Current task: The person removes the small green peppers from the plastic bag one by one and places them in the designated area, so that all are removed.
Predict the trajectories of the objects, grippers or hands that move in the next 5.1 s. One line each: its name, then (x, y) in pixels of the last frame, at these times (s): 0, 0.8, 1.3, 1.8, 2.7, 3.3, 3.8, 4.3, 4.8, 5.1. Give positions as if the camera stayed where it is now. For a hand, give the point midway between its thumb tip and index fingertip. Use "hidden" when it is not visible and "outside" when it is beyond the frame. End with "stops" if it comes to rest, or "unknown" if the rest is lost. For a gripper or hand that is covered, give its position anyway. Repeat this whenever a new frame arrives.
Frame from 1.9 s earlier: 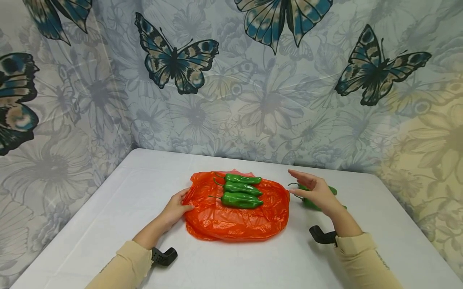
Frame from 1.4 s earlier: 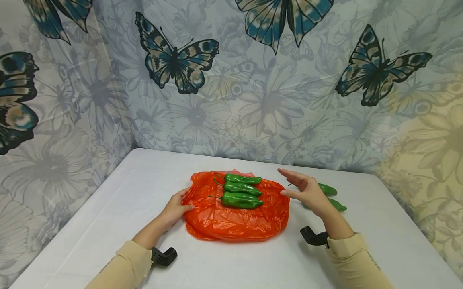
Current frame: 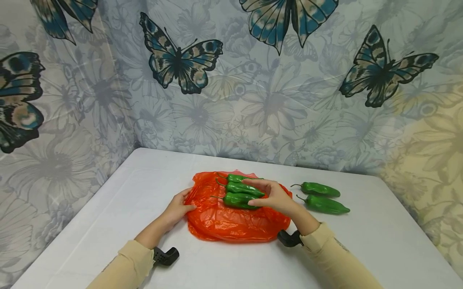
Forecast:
green pepper: (242, 201) (242, 200) (242, 204) (242, 205) (241, 206) (238, 206) (240, 202) (248, 201) (259, 203) (267, 205)
right hand: (252, 192) (248, 197) (247, 202) (246, 204) (245, 205) (243, 204) (245, 201) (252, 199) (264, 202) (272, 203)

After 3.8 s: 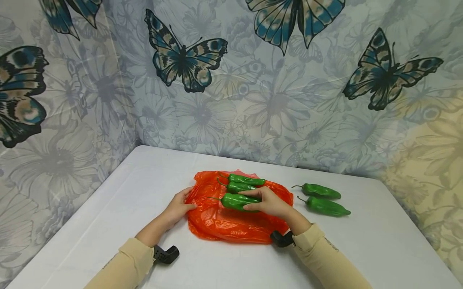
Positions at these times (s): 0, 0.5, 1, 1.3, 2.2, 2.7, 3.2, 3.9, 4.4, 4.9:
green pepper: (242, 202) (250, 201) (261, 203) (269, 205) (302, 213) (312, 216) (317, 217) (328, 218) (331, 224) (331, 227)
right hand: (247, 201) (254, 199) (266, 203) (275, 204) (309, 210) (320, 213) (324, 215) (336, 217) (341, 222) (340, 226)

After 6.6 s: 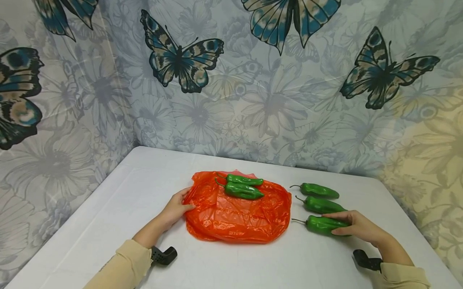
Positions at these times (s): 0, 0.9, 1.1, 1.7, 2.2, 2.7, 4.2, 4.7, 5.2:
right hand: (335, 224) (335, 226) (335, 226) (337, 222) (333, 220) (322, 213) (268, 182) (259, 179) (255, 183)

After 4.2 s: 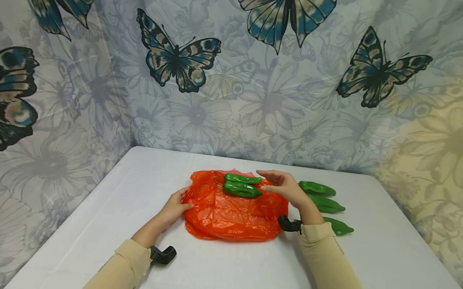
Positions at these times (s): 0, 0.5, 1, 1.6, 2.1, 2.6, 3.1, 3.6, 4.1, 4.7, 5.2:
green pepper: (242, 189) (242, 189) (242, 189) (240, 191) (239, 193) (239, 193) (239, 189) (242, 184) (245, 185) (255, 194) (266, 205)
right hand: (266, 181) (257, 178) (253, 181) (250, 188) (248, 191) (247, 192) (246, 188) (249, 184) (254, 185) (263, 193) (276, 204)

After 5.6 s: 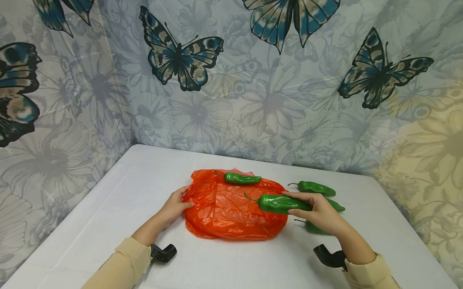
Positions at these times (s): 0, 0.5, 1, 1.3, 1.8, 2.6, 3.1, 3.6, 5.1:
green pepper: (283, 205) (306, 220) (322, 231) (325, 241) (334, 251) (340, 259) (339, 256) (340, 256) (344, 259)
right hand: (292, 204) (312, 217) (326, 228) (332, 238) (345, 247) (348, 255) (346, 254) (345, 252) (352, 242)

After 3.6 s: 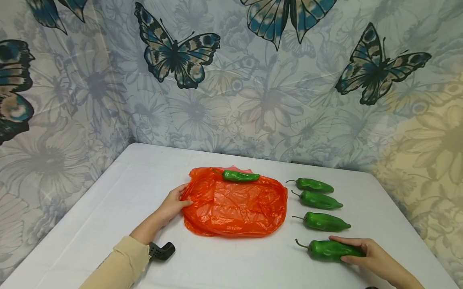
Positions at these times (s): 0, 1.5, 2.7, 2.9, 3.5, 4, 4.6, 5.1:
right hand: (343, 248) (350, 238) (315, 189) (307, 180) (281, 159) (264, 161) (251, 165) (247, 175)

